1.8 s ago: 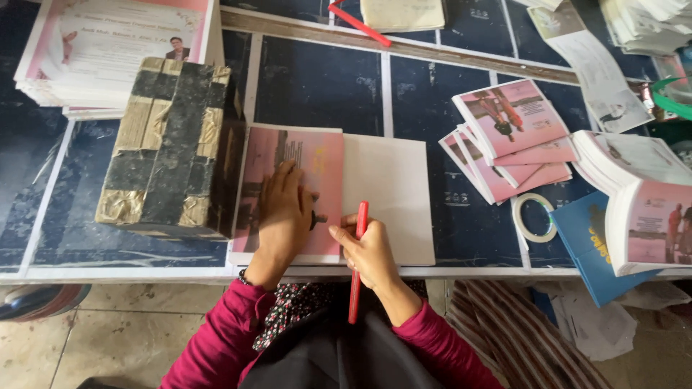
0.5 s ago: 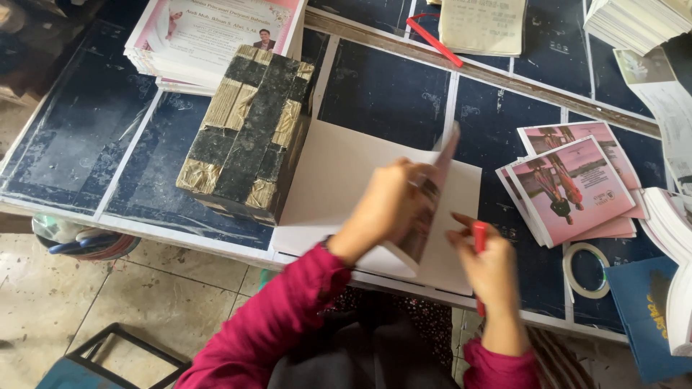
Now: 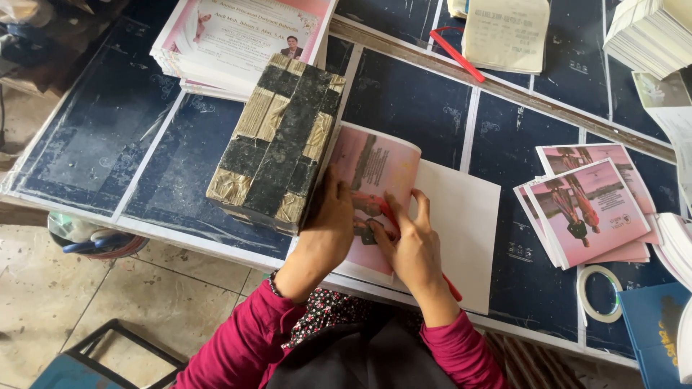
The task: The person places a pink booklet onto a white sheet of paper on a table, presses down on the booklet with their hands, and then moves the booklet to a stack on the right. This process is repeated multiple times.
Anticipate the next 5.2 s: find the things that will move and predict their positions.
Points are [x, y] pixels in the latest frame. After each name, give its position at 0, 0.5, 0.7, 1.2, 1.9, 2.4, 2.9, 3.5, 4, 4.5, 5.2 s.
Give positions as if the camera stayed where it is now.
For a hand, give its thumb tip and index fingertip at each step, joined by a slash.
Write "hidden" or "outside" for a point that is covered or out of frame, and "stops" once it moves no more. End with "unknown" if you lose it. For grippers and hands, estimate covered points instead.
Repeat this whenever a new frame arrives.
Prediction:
red marker pen: [422, 254] [421, 249] [427, 257] [435, 297] [436, 294] [409, 287] [618, 317] [575, 327] [425, 252] [424, 256] [438, 295]
pink folded booklet sheet: [365, 203] [360, 204] [359, 203] [355, 206] [357, 205] [353, 203] [590, 204] [614, 213] stops
pink folded booklet sheet: [460, 227] [460, 227] [460, 227] [460, 227] [460, 227] [460, 227] [408, 224] [405, 222] [378, 206] [358, 207] [357, 206]
left hand: [339, 216]/[344, 184] [369, 201]/[384, 181] [391, 210]/[389, 182] [390, 213]/[398, 184] [385, 217]/[393, 186] [386, 207]/[385, 191] [493, 250]/[484, 241] [496, 244]/[507, 223] [340, 215]/[351, 190] [383, 193]/[387, 179] [392, 210]/[398, 178]
right hand: [372, 226]/[387, 197] [375, 227]/[383, 198] [381, 228]/[384, 203] [414, 280]/[388, 261] [407, 284]/[389, 276] [395, 243]/[402, 241] [624, 268]/[638, 267] [557, 275]/[558, 266] [374, 228]/[396, 190] [370, 234]/[377, 200] [411, 279]/[386, 260]

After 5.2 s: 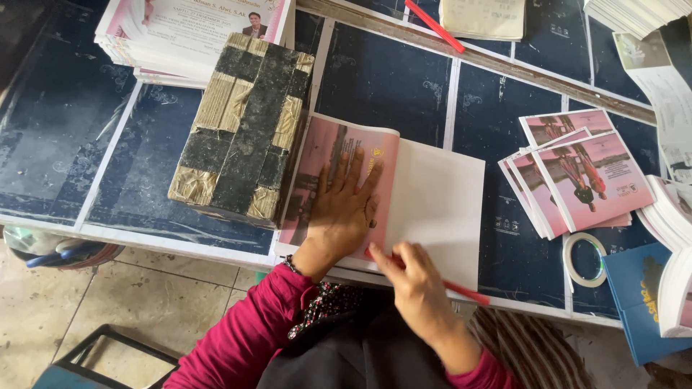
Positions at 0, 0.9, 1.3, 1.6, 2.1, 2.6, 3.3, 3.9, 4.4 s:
red marker pen: [427, 277] [425, 295] [405, 274] [558, 283] [573, 315] [449, 251] [409, 233] [424, 282] [429, 173]
pink folded booklet sheet: [341, 192] [339, 190] [335, 187] [513, 172] [572, 195] stops
pink folded booklet sheet: [437, 211] [437, 211] [437, 211] [437, 211] [383, 204] [388, 193] [342, 195] stops
left hand: [376, 194]/[381, 160] [366, 201]/[366, 169] [362, 190]/[372, 179] [447, 196]/[439, 195] [485, 238]/[484, 216] [358, 192]/[371, 168] [361, 176]/[365, 158] [375, 195]/[378, 160] [370, 197]/[372, 164]
right hand: [399, 263]/[373, 246] [394, 280]/[378, 262] [381, 241]/[384, 243] [546, 241]/[544, 242] [555, 268]/[549, 268] [411, 227]/[422, 190] [354, 220]/[362, 186] [399, 265]/[371, 251] [403, 148]/[391, 134]

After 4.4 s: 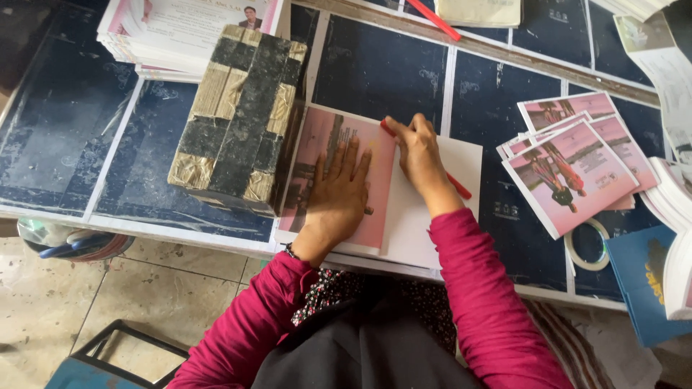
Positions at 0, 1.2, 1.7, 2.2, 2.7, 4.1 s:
red marker pen: [426, 160] [602, 289] [547, 288] [501, 281] [504, 289] [457, 231]
pink folded booklet sheet: [337, 180] [562, 183] [540, 199] stops
pink folded booklet sheet: [416, 221] [377, 191] [375, 192] [377, 190] [375, 189] [391, 179]
left hand: [368, 185]/[369, 152] [482, 216]/[476, 204] [467, 208]/[473, 193] [472, 217]/[467, 208] [480, 230]/[482, 208] [368, 191]/[388, 167]
right hand: [399, 137]/[387, 123] [599, 244]/[601, 240] [531, 248]/[526, 240] [483, 250]/[476, 243] [490, 256]/[483, 249] [421, 211]/[424, 184]

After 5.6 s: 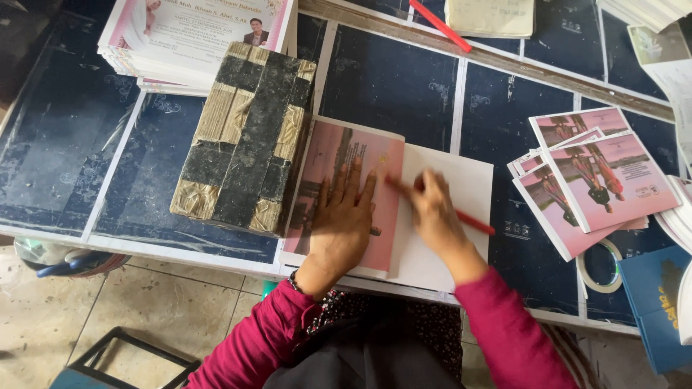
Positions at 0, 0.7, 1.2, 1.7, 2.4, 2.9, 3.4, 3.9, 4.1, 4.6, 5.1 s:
red marker pen: [440, 205] [435, 287] [540, 274] [597, 325] [490, 273] [410, 243] [416, 240] [431, 291] [441, 223] [432, 289] [412, 286]
pink folded booklet sheet: [345, 197] [346, 198] [513, 174] [609, 215] stops
pink folded booklet sheet: [460, 194] [460, 194] [460, 194] [392, 212] [430, 206] [346, 201] stops
left hand: [373, 206]/[376, 175] [374, 228]/[371, 177] [423, 195]/[420, 192] [484, 243]/[484, 227] [419, 208]/[432, 188] [338, 218]/[350, 189] [385, 202]/[372, 174] [379, 208]/[385, 178] [376, 213]/[378, 179] [376, 216]/[377, 180] [375, 201]/[374, 184]
right hand: [410, 195]/[390, 185] [411, 267]/[397, 246] [528, 237]/[537, 236] [587, 279]/[581, 270] [450, 242]/[458, 218] [350, 223]/[361, 191] [373, 223]/[379, 197] [404, 276]/[376, 264] [410, 211]/[391, 204] [398, 279]/[382, 275] [388, 249]/[389, 251]

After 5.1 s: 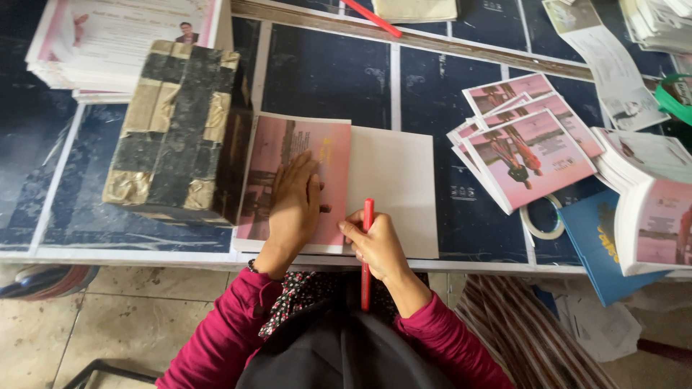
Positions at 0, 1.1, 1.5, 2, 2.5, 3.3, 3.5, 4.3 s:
red marker pen: [367, 255] [493, 246] [371, 213] [356, 208] [386, 240] [384, 242] [385, 269] [537, 246]
pink folded booklet sheet: [294, 184] [474, 121] stops
pink folded booklet sheet: [394, 189] [331, 188] [307, 179] [290, 185] [290, 183] [294, 186] [294, 185] [520, 148]
left hand: [318, 178]/[317, 164] [418, 193]/[427, 164] [267, 191]/[274, 162] [304, 164]/[306, 151] [332, 185]/[319, 147] [319, 189]/[314, 157] [320, 190]/[313, 157] [430, 196]/[421, 186]
right hand: [339, 223]/[341, 226] [472, 207]/[470, 201] [311, 198]/[322, 159] [303, 204]/[308, 175] [364, 227]/[334, 206] [355, 237]/[333, 231] [356, 259]/[340, 248] [538, 201]/[527, 205]

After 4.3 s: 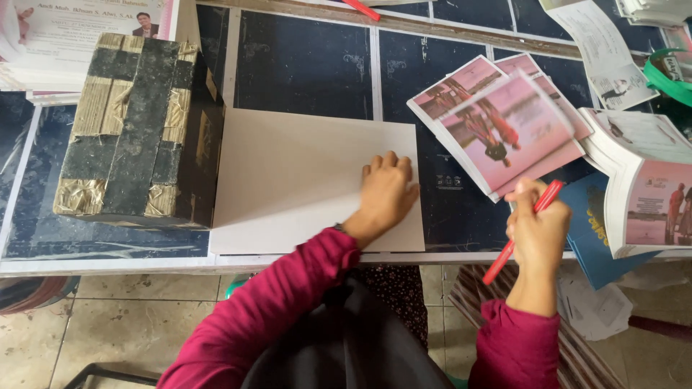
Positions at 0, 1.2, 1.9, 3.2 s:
red marker pen: [522, 232] [475, 247] [461, 256] [428, 257]
pink folded booklet sheet: [505, 132] [538, 112] stops
white paper sheet: [316, 182] [317, 180] [339, 182] [322, 175]
left hand: [415, 185]/[405, 175] [419, 196]/[418, 164] [420, 189]/[417, 159] [428, 178]/[425, 176]
right hand: [522, 186]/[512, 190] [457, 210]/[453, 205] [440, 221]/[436, 217] [427, 220]/[425, 213]

